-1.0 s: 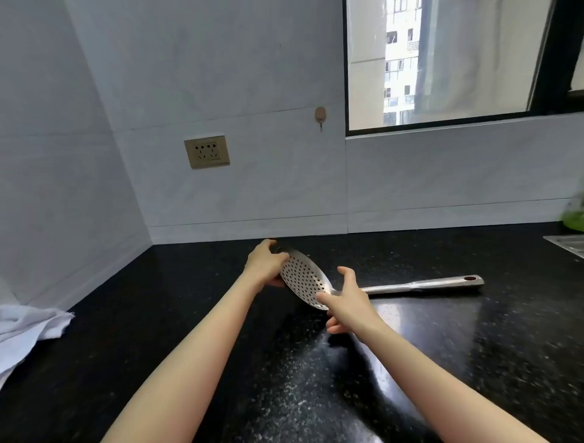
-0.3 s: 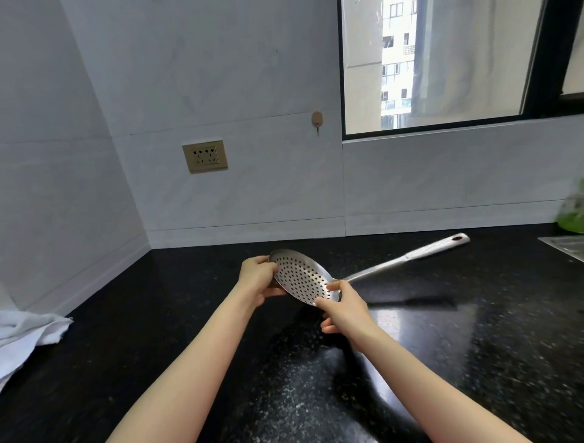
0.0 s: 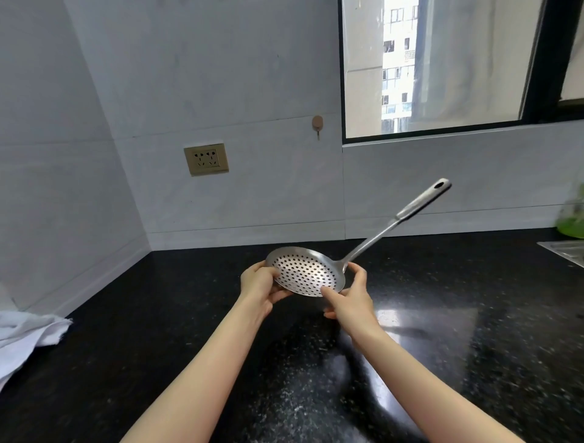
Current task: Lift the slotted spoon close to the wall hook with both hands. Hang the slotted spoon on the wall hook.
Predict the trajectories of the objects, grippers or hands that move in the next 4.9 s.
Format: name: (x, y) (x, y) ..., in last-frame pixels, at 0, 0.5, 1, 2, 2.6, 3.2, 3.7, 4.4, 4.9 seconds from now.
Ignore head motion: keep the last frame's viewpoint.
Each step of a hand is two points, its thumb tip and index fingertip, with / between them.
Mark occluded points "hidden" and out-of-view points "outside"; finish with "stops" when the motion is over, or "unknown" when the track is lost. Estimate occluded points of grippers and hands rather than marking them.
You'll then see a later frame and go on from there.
steel slotted spoon: (306, 271) (312, 258) (315, 259) (312, 231) (300, 174) (292, 107) (293, 77) (295, 80) (294, 91)
left hand: (277, 276)/(273, 262) (291, 275)/(282, 260) (294, 266)/(283, 263) (277, 245)/(279, 235) (267, 190)/(267, 180) (263, 126)/(262, 115) (261, 97)/(261, 90) (263, 98)/(261, 94) (269, 107)/(266, 103)
right hand: (322, 286)/(341, 261) (323, 274)/(344, 258) (333, 279)/(346, 255) (346, 235)/(349, 217) (337, 176)/(338, 154) (328, 107)/(325, 90) (336, 75)/(332, 62) (340, 77)/(334, 73) (307, 82)/(302, 82)

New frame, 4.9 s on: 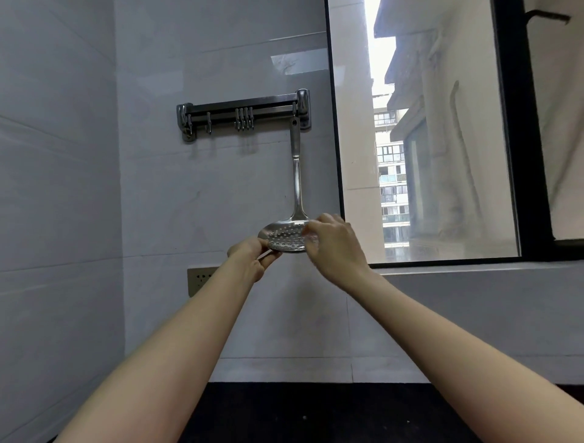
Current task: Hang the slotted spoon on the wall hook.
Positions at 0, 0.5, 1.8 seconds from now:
steel slotted spoon: (296, 236) (305, 241) (305, 249)
left hand: (271, 249)/(269, 243) (272, 246)/(266, 238) (285, 296)/(293, 262)
right hand: (308, 234)/(303, 232) (310, 259)/(302, 259) (312, 292)/(302, 260)

